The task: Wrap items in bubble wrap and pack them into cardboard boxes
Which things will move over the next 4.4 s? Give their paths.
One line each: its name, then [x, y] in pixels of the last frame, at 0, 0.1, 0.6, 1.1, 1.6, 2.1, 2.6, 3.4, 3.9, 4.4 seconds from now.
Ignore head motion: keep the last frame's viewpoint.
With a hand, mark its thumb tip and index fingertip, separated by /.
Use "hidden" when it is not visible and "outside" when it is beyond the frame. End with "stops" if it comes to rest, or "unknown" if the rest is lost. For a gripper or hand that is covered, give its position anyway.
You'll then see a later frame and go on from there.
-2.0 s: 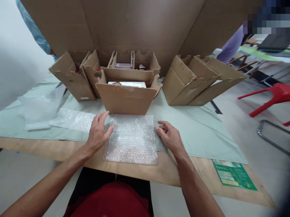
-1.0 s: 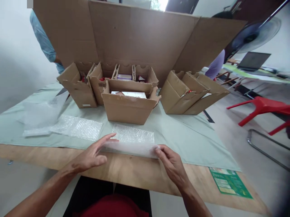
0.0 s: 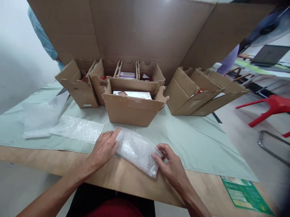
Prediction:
bubble wrap sheet: [137, 151] [137, 156] [133, 160] [133, 150] [136, 151] [130, 162] [135, 179] [197, 84] [168, 73] [152, 92]
left hand: [115, 139]/[121, 129] [119, 136]/[125, 127] [129, 207]/[134, 181] [124, 164]/[130, 154] [127, 157]/[132, 153] [128, 166]/[129, 154] [139, 185]/[142, 177] [145, 97]/[154, 103] [141, 96]/[147, 101] [135, 97]/[143, 103]
right hand: [153, 153]/[154, 149] [152, 165]/[152, 150] [145, 181]/[137, 174] [139, 174]/[131, 165] [139, 166]/[137, 156] [138, 167]/[134, 162] [136, 188]/[134, 159] [197, 86]/[217, 72] [175, 76]/[184, 62] [158, 91]/[150, 86]

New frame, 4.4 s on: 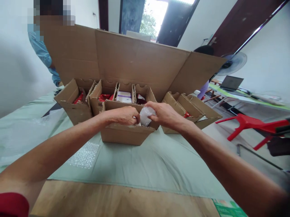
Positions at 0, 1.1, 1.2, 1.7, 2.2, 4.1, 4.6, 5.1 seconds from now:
bubble wrap sheet: [146, 116] [143, 123] [142, 122] [142, 122] [139, 123] hidden [147, 121] [147, 121]
cardboard box with white carton: [126, 129] [126, 129] [126, 129] [126, 129] [126, 129] [125, 126] [129, 126] [122, 137]
left hand: [132, 120]/[139, 125] [131, 123]/[136, 127] [131, 123]/[136, 127] [132, 123]/[135, 127] [131, 123]/[136, 127] [100, 113]/[107, 111] [101, 116]/[110, 113] [73, 137]/[91, 122]
right hand: [151, 116]/[144, 109] [146, 126]/[147, 125] [145, 123]/[147, 122] [144, 125]/[138, 117] [142, 122]/[141, 122] [149, 125]/[146, 128] [147, 139]/[149, 124] [151, 149]/[153, 132]

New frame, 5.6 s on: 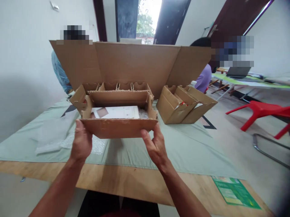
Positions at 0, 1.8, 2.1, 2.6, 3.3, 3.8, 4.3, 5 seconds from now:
cardboard box with white carton: [119, 116] [171, 122] [163, 115] [163, 108] [153, 95] stops
cardboard box with dark red pouch: [141, 87] [141, 87] [141, 87] [141, 87] [139, 99] [142, 113] [173, 147] [146, 119]
left hand: [75, 119]/[91, 109] [131, 150]/[133, 142] [132, 151]/[133, 143] [134, 153]/[134, 145] [133, 150]/[133, 144] [125, 143]/[125, 138] [134, 154]/[130, 138] [130, 139]/[124, 126]
right hand: [143, 132]/[148, 116] [163, 131]/[196, 130] [158, 118]/[184, 118] [153, 128]/[161, 118] [139, 104]/[139, 95] [150, 120]/[148, 120] [196, 187]/[197, 169] [158, 134]/[157, 130]

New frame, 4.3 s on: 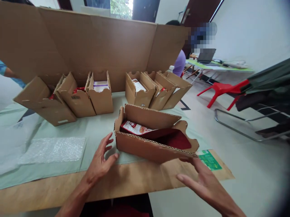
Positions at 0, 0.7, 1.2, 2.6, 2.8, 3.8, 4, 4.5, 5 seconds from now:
bubble wrap sheet: [53, 150] [53, 150] [53, 150] [114, 161] [114, 161] [123, 172] [128, 166] [120, 169] [118, 159]
cardboard box with dark red pouch: [154, 136] [127, 111] [128, 108] stops
left hand: [116, 151]/[112, 134] [113, 135]/[105, 122] [114, 135]/[105, 121] [114, 141]/[114, 149] [111, 138]/[112, 147] [93, 148]/[94, 160] [94, 161]/[95, 174] [90, 178]/[93, 180] [84, 169]/[88, 160]
right hand: [177, 168]/[177, 151] [141, 124]/[141, 120] [140, 123]/[140, 121] [120, 148]/[117, 149] [120, 157]/[119, 151] [131, 142]/[132, 147] [126, 127]/[127, 132] [134, 146]/[130, 143] [128, 138]/[125, 133]

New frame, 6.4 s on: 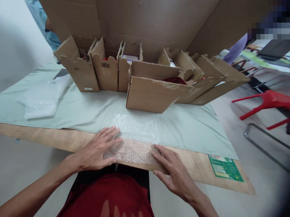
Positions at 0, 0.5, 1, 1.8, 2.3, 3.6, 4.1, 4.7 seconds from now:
bubble wrap sheet: [135, 139] [136, 133] [138, 131] [138, 136] [135, 142] [135, 128] [134, 130] [133, 133]
left hand: [115, 158]/[123, 139] [112, 144]/[115, 138] [115, 129]/[115, 130] [110, 123]/[113, 120] [133, 129]/[139, 125] [127, 140]/[131, 135] [126, 136]/[129, 134] [126, 136]/[124, 128]
right hand: [156, 167]/[152, 152] [159, 144]/[157, 139] [155, 134]/[157, 127] [155, 143]/[158, 128] [136, 164]/[132, 159] [142, 143]/[135, 141] [144, 136]/[140, 134] [140, 136]/[136, 132]

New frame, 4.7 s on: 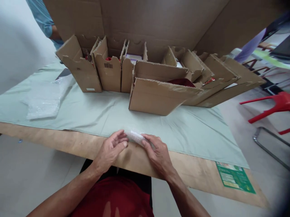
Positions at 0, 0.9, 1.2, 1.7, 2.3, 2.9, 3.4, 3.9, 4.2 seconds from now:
bubble wrap sheet: [136, 138] [175, 136] [283, 68] [158, 91] [161, 88] [165, 99] [169, 110] stops
cardboard box with dark red pouch: [162, 90] [162, 90] [162, 92] [160, 90] [158, 91] [161, 92] [158, 103] [174, 101] [141, 106]
left hand: [128, 140]/[126, 131] [148, 95]/[158, 76] [145, 98]/[153, 99] [146, 100]/[152, 101] [144, 96]/[154, 95] [137, 95]/[125, 77] [136, 116]/[131, 110] [140, 120]/[129, 97] [121, 127]/[109, 106]
right hand: [143, 140]/[138, 136] [172, 141]/[170, 141] [238, 101]/[236, 95] [167, 92]/[162, 96] [164, 91]/[160, 97] [202, 108]/[199, 103] [178, 121]/[174, 117] [188, 119]/[186, 116] [168, 112]/[165, 106]

